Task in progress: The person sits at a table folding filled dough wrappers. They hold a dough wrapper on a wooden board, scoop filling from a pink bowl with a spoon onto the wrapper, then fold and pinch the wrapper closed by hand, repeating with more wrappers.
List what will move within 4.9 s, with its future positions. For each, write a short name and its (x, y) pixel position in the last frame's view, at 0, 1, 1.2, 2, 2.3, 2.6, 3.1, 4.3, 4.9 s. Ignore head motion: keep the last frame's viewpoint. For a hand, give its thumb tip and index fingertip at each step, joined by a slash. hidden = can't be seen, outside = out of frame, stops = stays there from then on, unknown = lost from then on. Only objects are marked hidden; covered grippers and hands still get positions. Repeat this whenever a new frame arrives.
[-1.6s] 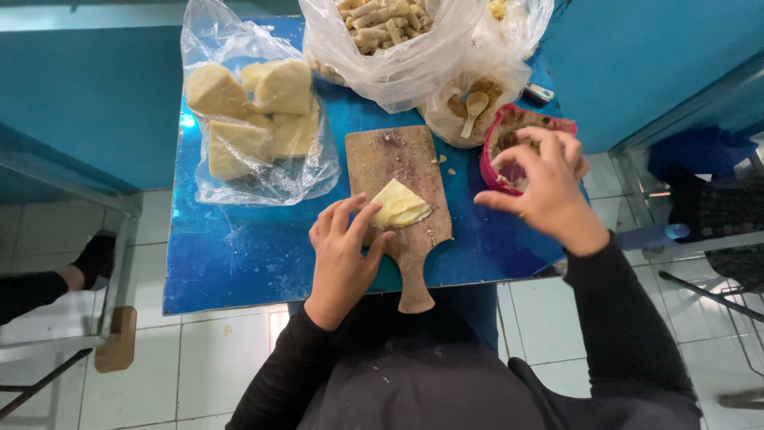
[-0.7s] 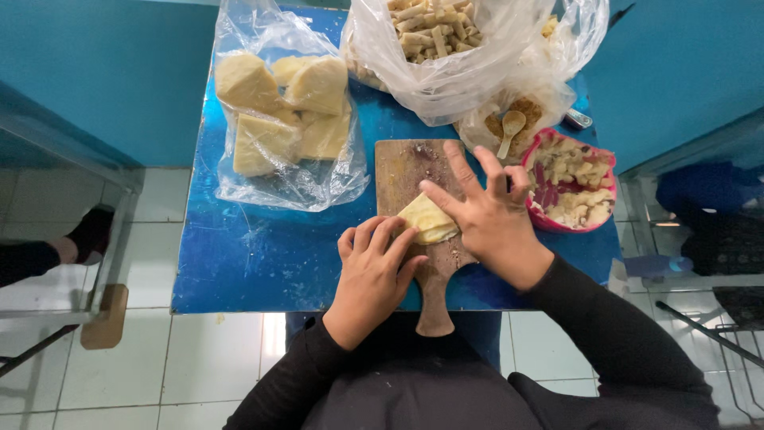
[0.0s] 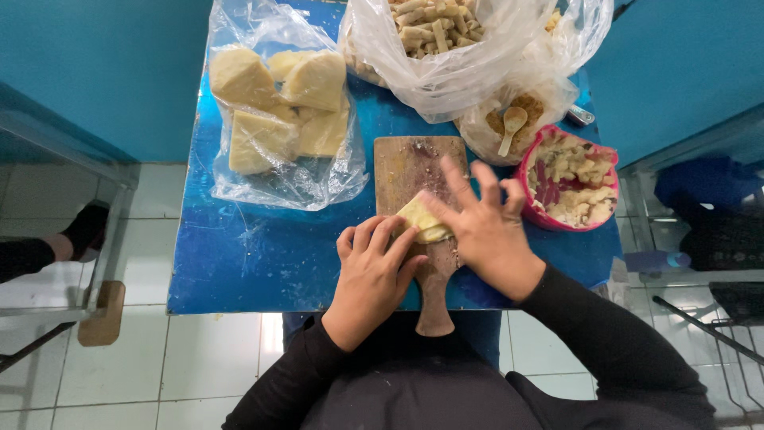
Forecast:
small plastic spoon: (512, 127) (512, 127) (512, 127) (512, 127) (510, 112) (517, 113) (515, 120) (433, 207) (522, 125)
left hand: (422, 259)/(413, 228) (397, 226)/(396, 211) (396, 222)/(386, 218) (392, 222)/(391, 216) (391, 218)/(389, 210) (393, 220)/(389, 212) (393, 223)/(392, 208) (395, 215)/(386, 191) (400, 213)/(395, 191)
right hand: (456, 218)/(424, 194) (436, 227)/(436, 213) (426, 224)/(429, 212) (496, 149)/(481, 140) (503, 109)/(498, 105) (531, 92)/(530, 90) (542, 102)/(538, 103) (479, 226)/(456, 212) (541, 143)/(541, 138)

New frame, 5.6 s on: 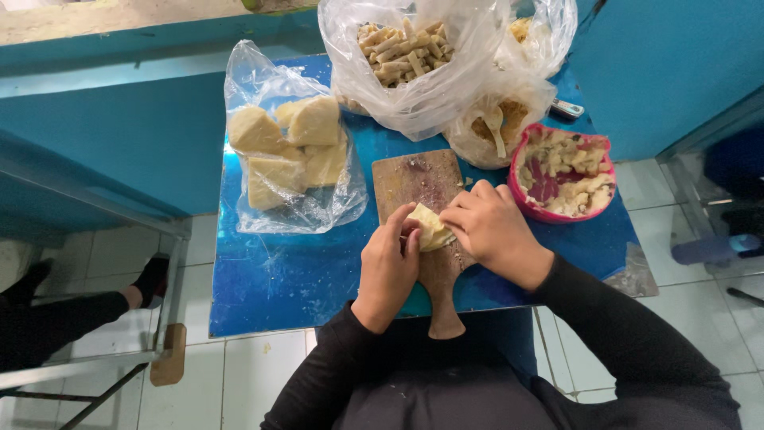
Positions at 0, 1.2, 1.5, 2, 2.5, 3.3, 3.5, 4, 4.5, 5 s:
pale yellow dough wrapper: (429, 225) (424, 221) (425, 221) (427, 220) (426, 217) (423, 216) stops
left hand: (418, 233)/(411, 205) (417, 235)/(418, 227) (421, 228)/(412, 217) (420, 233)/(421, 228) (417, 226)/(420, 226) (417, 229)/(417, 222) (416, 227)/(420, 221) (414, 220)/(418, 215) stops
right hand: (450, 227)/(444, 220) (435, 224)/(433, 222) (435, 238)/(434, 228) (437, 229)/(436, 227) (433, 222)/(439, 221) (436, 225)/(432, 221) (438, 231)/(429, 223) (430, 218)/(432, 215) (435, 217)/(425, 212) (430, 217)/(426, 212)

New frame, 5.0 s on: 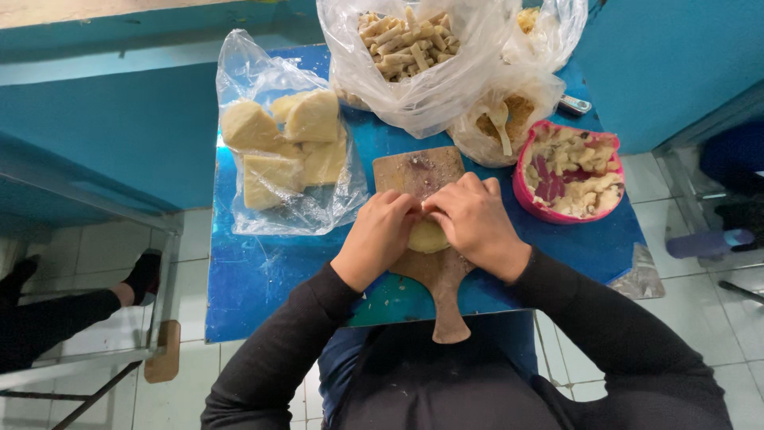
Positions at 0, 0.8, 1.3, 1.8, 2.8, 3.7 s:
pale yellow dough wrapper: (423, 208) (422, 193) (421, 194) (391, 76) hidden hidden
left hand: (415, 215)/(416, 211) (411, 206)/(418, 177) (415, 196)/(415, 192) (390, 101)/(393, 74) (411, 231)/(401, 225) (413, 234)/(402, 225)
right hand: (431, 215)/(427, 210) (438, 194)/(433, 180) (430, 205)/(424, 190) (422, 203)/(437, 177) (514, 167)/(521, 159) (569, 193)/(538, 194)

